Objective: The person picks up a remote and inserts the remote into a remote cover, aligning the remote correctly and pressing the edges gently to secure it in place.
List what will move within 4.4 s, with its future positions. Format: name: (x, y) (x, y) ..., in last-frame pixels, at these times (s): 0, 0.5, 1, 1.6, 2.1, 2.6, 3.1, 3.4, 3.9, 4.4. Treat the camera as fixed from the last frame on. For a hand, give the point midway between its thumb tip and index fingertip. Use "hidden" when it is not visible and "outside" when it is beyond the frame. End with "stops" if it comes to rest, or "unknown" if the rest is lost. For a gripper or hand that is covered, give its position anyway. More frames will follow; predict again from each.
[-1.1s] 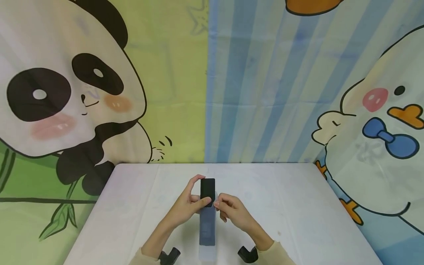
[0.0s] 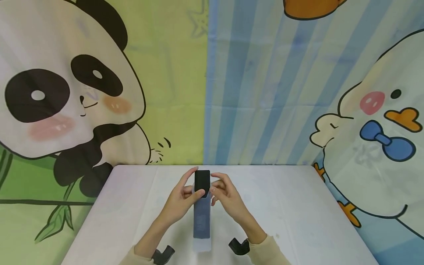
black remote control: (202, 204) (207, 211) (208, 210) (207, 213) (204, 215) (200, 217) (206, 221) (206, 215) (205, 209) (209, 198)
translucent remote cover: (202, 221) (207, 229) (208, 226) (206, 227) (204, 232) (199, 228) (206, 232) (206, 228) (204, 218) (207, 204)
left hand: (198, 181) (193, 197) (196, 202) (196, 200) (199, 188) (202, 192) (205, 194) (203, 189) (206, 197) (199, 196)
right hand: (208, 184) (208, 183) (207, 183) (207, 187) (209, 186) (211, 207) (212, 200) (212, 201) (208, 204) (209, 203)

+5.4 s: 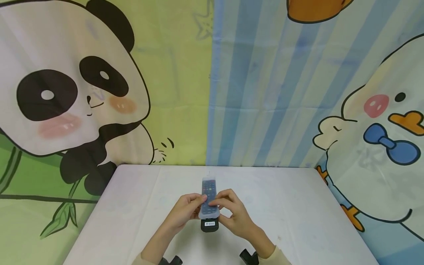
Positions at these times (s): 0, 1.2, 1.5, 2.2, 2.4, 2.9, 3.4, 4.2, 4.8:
black remote control: (209, 205) (208, 214) (207, 215) (210, 211) (211, 214) (215, 214) (218, 216) (221, 218) (224, 221)
translucent remote cover: (209, 198) (208, 209) (207, 209) (211, 206) (211, 210) (215, 209) (219, 211) (219, 213) (223, 216)
left hand: (206, 201) (210, 202) (207, 203) (209, 201) (211, 204) (216, 203) (208, 205) (210, 217) (210, 216)
right hand: (210, 209) (217, 206) (216, 208) (219, 210) (216, 210) (214, 201) (215, 200) (213, 201) (215, 205)

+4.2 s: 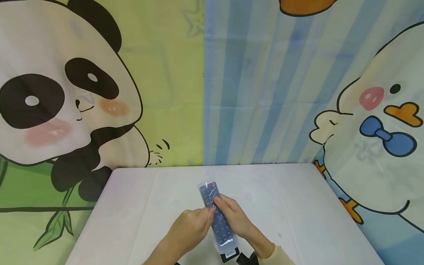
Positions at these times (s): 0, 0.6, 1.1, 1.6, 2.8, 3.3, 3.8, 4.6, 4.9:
black remote control: (219, 220) (223, 223) (216, 228) (212, 219) (215, 223) (209, 224) (201, 225) (205, 234) (201, 231)
translucent remote cover: (217, 215) (221, 218) (215, 223) (211, 215) (214, 219) (208, 221) (201, 220) (205, 230) (201, 227)
left hand: (208, 220) (208, 219) (201, 204) (195, 199) (197, 217) (202, 208) (193, 201) (204, 211) (201, 204)
right hand: (211, 203) (213, 207) (206, 213) (208, 210) (210, 215) (207, 218) (206, 220) (212, 211) (209, 209)

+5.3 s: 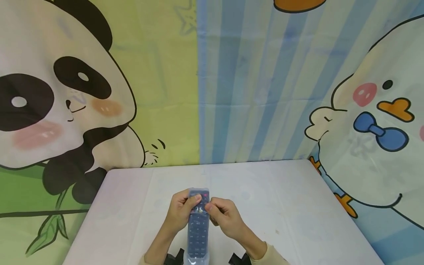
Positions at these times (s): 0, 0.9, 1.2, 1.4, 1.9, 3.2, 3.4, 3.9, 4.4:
black remote control: (198, 230) (214, 215) (218, 216) (218, 219) (210, 223) (197, 222) (196, 221) (213, 221) (218, 222)
translucent remote cover: (198, 227) (214, 212) (218, 212) (217, 215) (210, 220) (197, 221) (196, 220) (213, 220) (218, 220)
left hand: (199, 202) (204, 216) (206, 221) (205, 228) (202, 202) (202, 199) (204, 200) (203, 207) (204, 213)
right hand: (209, 214) (216, 192) (215, 189) (214, 191) (206, 199) (204, 217) (199, 212) (210, 201) (212, 197)

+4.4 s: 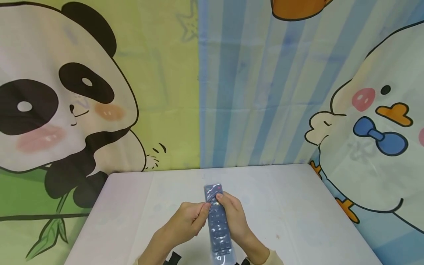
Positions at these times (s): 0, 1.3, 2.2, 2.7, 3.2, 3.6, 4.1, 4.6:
black remote control: (219, 225) (214, 230) (205, 229) (207, 231) (211, 226) (210, 226) (196, 212) (195, 212)
translucent remote cover: (219, 224) (214, 229) (205, 227) (207, 229) (211, 225) (210, 225) (196, 210) (195, 210)
left hand: (205, 217) (205, 213) (202, 203) (208, 205) (211, 205) (209, 212) (192, 195) (192, 192)
right hand: (213, 200) (211, 213) (213, 220) (207, 219) (209, 210) (207, 210) (204, 220) (203, 222)

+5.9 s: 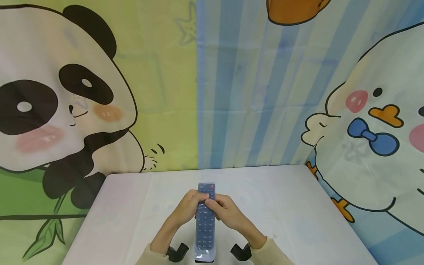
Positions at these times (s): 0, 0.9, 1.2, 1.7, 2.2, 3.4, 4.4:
black remote control: (205, 222) (220, 203) (218, 202) (208, 208) (202, 204) (205, 203) (210, 178)
translucent remote cover: (205, 222) (220, 201) (218, 201) (208, 208) (202, 204) (205, 203) (210, 178)
left hand: (207, 204) (208, 220) (207, 226) (205, 205) (202, 197) (197, 198) (211, 190)
right hand: (203, 205) (215, 185) (213, 183) (206, 191) (210, 192) (210, 190) (219, 182)

